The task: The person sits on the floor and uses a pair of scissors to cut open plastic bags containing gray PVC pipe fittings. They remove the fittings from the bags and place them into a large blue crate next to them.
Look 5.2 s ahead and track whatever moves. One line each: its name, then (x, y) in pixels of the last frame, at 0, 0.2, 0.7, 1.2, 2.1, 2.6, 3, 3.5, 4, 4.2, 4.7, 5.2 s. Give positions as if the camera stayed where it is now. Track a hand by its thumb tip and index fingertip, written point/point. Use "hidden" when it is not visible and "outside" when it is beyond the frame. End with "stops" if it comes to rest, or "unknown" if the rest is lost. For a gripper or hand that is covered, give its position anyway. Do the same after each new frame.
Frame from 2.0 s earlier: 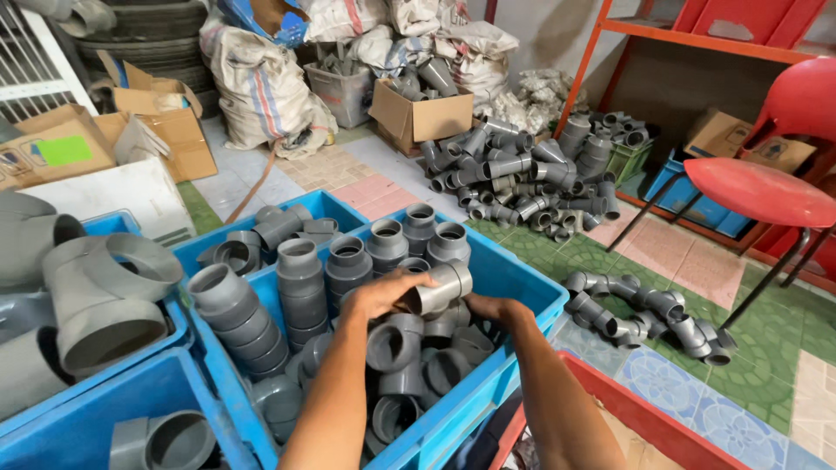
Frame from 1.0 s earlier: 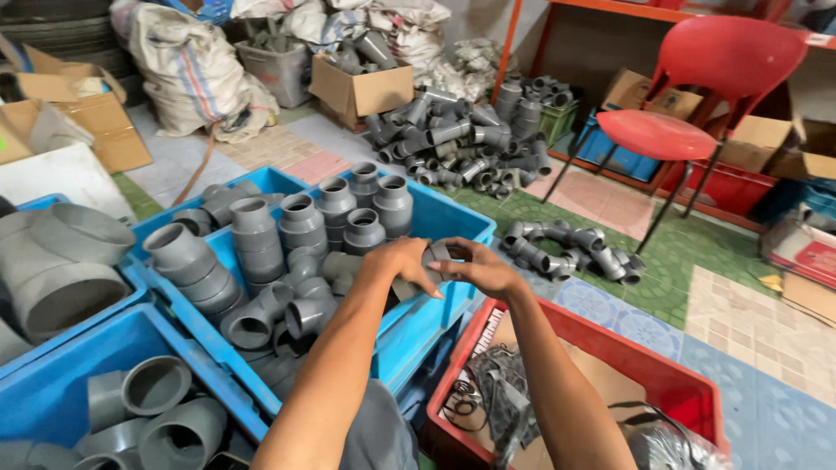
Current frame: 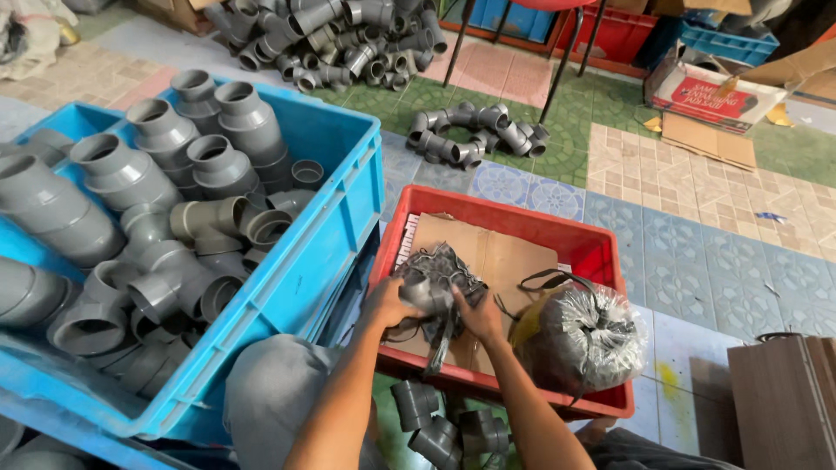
gray PVC tee fitting: (425, 290) (417, 302) (417, 301) (416, 301) (416, 302) (419, 308) (419, 307) (429, 318) (424, 321) (430, 323) (445, 384) (433, 399)
black plastic tying string: (441, 339) (446, 347) (470, 351) (462, 350) (455, 357) (506, 372) (506, 370) (482, 361) (477, 373) (467, 385) (425, 341) (408, 354)
left hand: (422, 316)/(405, 289) (407, 321)/(398, 308) (421, 318)/(392, 284) (419, 315)/(398, 291) (418, 317)/(400, 285) (420, 322)/(406, 287) (420, 322)/(406, 288) (421, 339)/(410, 299) (392, 318)/(391, 312) (395, 318)/(394, 315) (394, 311)/(388, 313) (397, 306)/(391, 309)
right hand: (450, 289)/(472, 303) (447, 316)/(452, 329) (496, 305)/(498, 296) (438, 338)/(448, 333) (443, 360)/(442, 362) (482, 328)/(478, 324) (483, 326)/(478, 322) (459, 330)/(465, 329) (438, 322)/(452, 303) (419, 346)/(439, 310) (458, 322)/(446, 349) (412, 357)/(413, 351)

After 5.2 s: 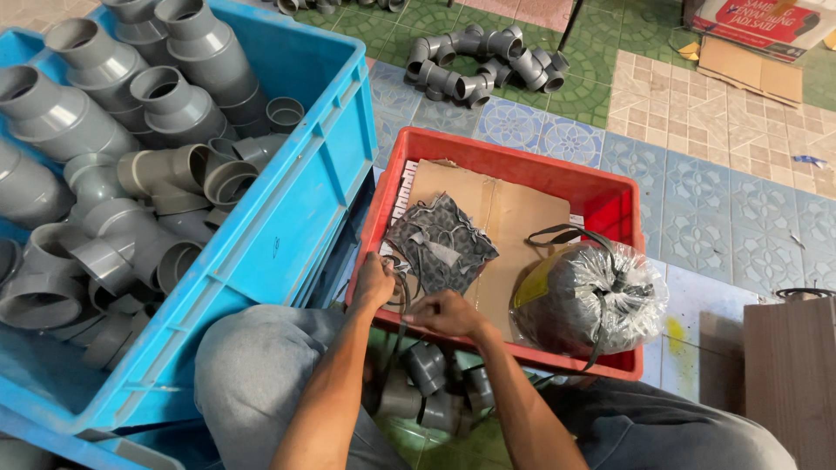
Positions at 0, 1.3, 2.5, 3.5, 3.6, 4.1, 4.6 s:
olive-gray PVC tee fitting: (163, 176) (163, 176) (163, 176) (172, 156) (177, 160) (171, 122) (352, 91)
black plastic tying string: (401, 320) (417, 290) (418, 301) hidden hidden hidden (383, 230)
left hand: (391, 264)/(385, 266) (421, 293)/(427, 291) (412, 272)/(408, 278) (106, 161)/(107, 174) (97, 163)/(105, 178) (96, 111)/(94, 134) (322, 69)/(292, 77)
right hand: (406, 322)/(407, 315) (425, 286)/(426, 290) (422, 266)/(444, 257) (101, 145)/(112, 123) (123, 158)/(124, 129) (139, 152)/(157, 107) (341, 104)/(364, 78)

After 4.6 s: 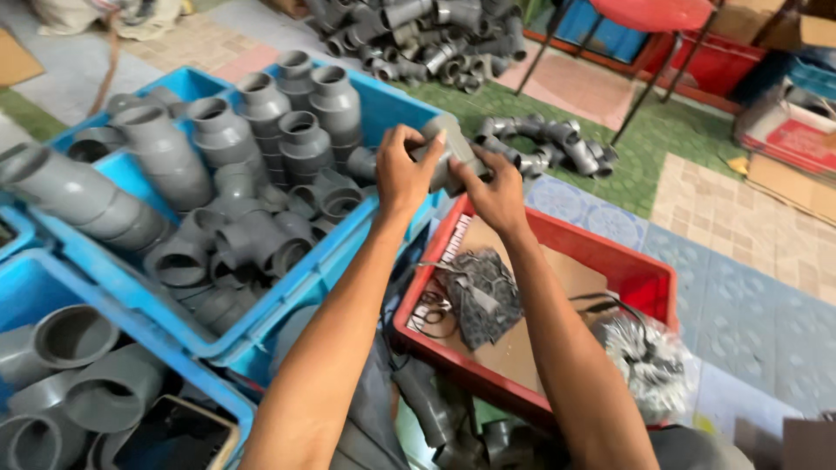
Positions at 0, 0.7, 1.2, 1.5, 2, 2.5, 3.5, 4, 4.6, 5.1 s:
olive-gray PVC tee fitting: (447, 154) (450, 317) (458, 325) (474, 334) (464, 287) (463, 295) (462, 318) (463, 328) stops
black plastic tying string: (438, 268) (438, 268) (422, 282) (445, 302) (502, 325) (495, 374) (500, 378) (484, 366) (496, 367) (496, 371)
left hand: (443, 138)/(419, 140) (465, 308)/(431, 294) (470, 336)/(459, 301) (480, 344)/(483, 309) (473, 291)/(446, 269) (466, 293)/(437, 279) (466, 310)/(438, 304) (472, 315)/(435, 302) (457, 301)/(440, 315) (467, 304)/(445, 325)
right hand: (451, 163)/(468, 148) (475, 280)/(481, 289) (454, 264)/(454, 277) (483, 299)/(486, 295) (517, 304)/(521, 306) (492, 344)/(487, 344) (484, 334)/(482, 332) (489, 351)/(486, 350) (507, 352)/(503, 358) (492, 348)/(486, 346)

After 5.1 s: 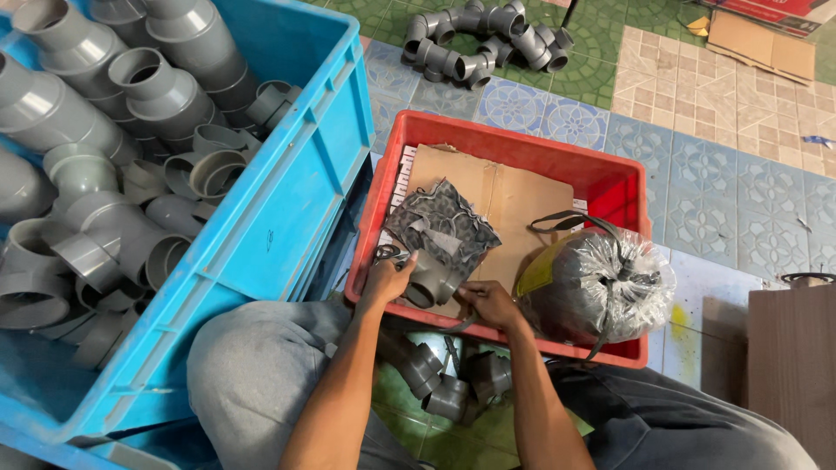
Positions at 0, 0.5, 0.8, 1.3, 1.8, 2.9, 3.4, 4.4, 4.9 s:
olive-gray PVC tee fitting: (430, 279) (434, 281) (436, 279) (433, 282) (430, 283) (436, 284) (437, 285) (430, 277) (453, 310)
black plastic tying string: (465, 317) (471, 315) (460, 312) (455, 310) (444, 311) (458, 315) (458, 316) (443, 316) (409, 280)
left hand: (419, 254)/(401, 280) (428, 262)/(407, 278) (401, 257)/(402, 272) (413, 264)/(410, 282) (398, 266)/(395, 277) (402, 269)/(401, 275) (405, 271)/(399, 274) (407, 259)/(405, 266) (408, 263)/(406, 270)
right hand: (457, 293)/(452, 291) (466, 290)/(459, 285) (465, 287)/(455, 283) (467, 291)/(465, 295) (461, 295)/(464, 307) (477, 301)/(464, 295) (469, 295)/(464, 287) (413, 299)/(435, 277) (466, 291)/(462, 279)

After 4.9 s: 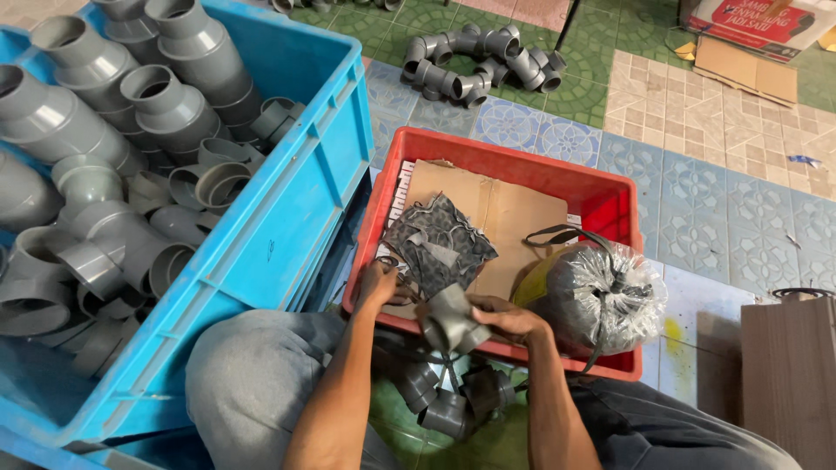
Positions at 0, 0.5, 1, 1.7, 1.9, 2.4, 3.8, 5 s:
olive-gray PVC tee fitting: (451, 320) (403, 342) (409, 362) (409, 362) (409, 362) (409, 362) (409, 362) hidden
gray PVC tee fitting: (223, 187) (223, 187) (223, 187) (223, 187) (223, 187) (223, 187) (223, 187) (206, 164)
black plastic tying string: (408, 292) (425, 299) (430, 309) (432, 307) (428, 313) (437, 302) (425, 290) hidden
left hand: (407, 275)/(405, 282) (396, 268)/(393, 277) (431, 265)/(420, 274) (447, 270)/(442, 283) (450, 296)/(436, 298) (445, 300)/(442, 313) (435, 281)/(419, 276) (182, 161)/(185, 175)
right hand: (464, 303)/(459, 292) (436, 289)/(431, 295) (480, 258)/(470, 261) (435, 303)/(432, 302) (438, 309)/(441, 286) (460, 274)/(455, 275) (444, 272)/(435, 273) (192, 189)/(187, 146)

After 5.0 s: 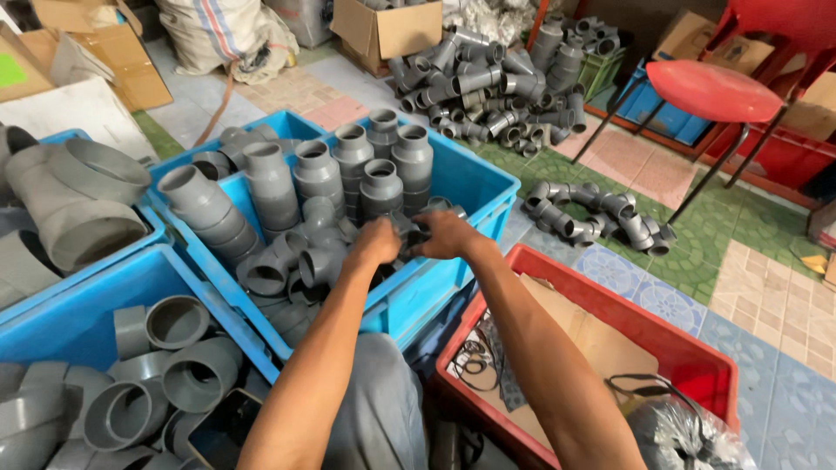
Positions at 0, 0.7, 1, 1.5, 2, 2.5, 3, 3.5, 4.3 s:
gray PVC tee fitting: (409, 235) (414, 214) (500, 210) (557, 337) (536, 392) (528, 395) (523, 386) (510, 381) (507, 395)
black plastic tying string: hidden hidden (588, 434) (588, 434) (588, 434) (577, 414) (603, 443) (593, 445) (550, 432)
left hand: (399, 229)/(392, 237) (403, 198)/(402, 212) (492, 191)/(476, 201) (575, 317)/(538, 322) (551, 409)/(519, 385) (533, 401)/(520, 377) (507, 397)/(516, 367) (507, 397)/(501, 359) (514, 410)/(497, 376)
right hand: (409, 249)/(411, 223) (412, 232)/(409, 201) (498, 236)/(501, 181) (555, 361)/(569, 318) (544, 390)/(567, 369) (564, 441)/(562, 424) (591, 407)/(585, 403) (590, 406)/(584, 413) (547, 433)/(547, 433)

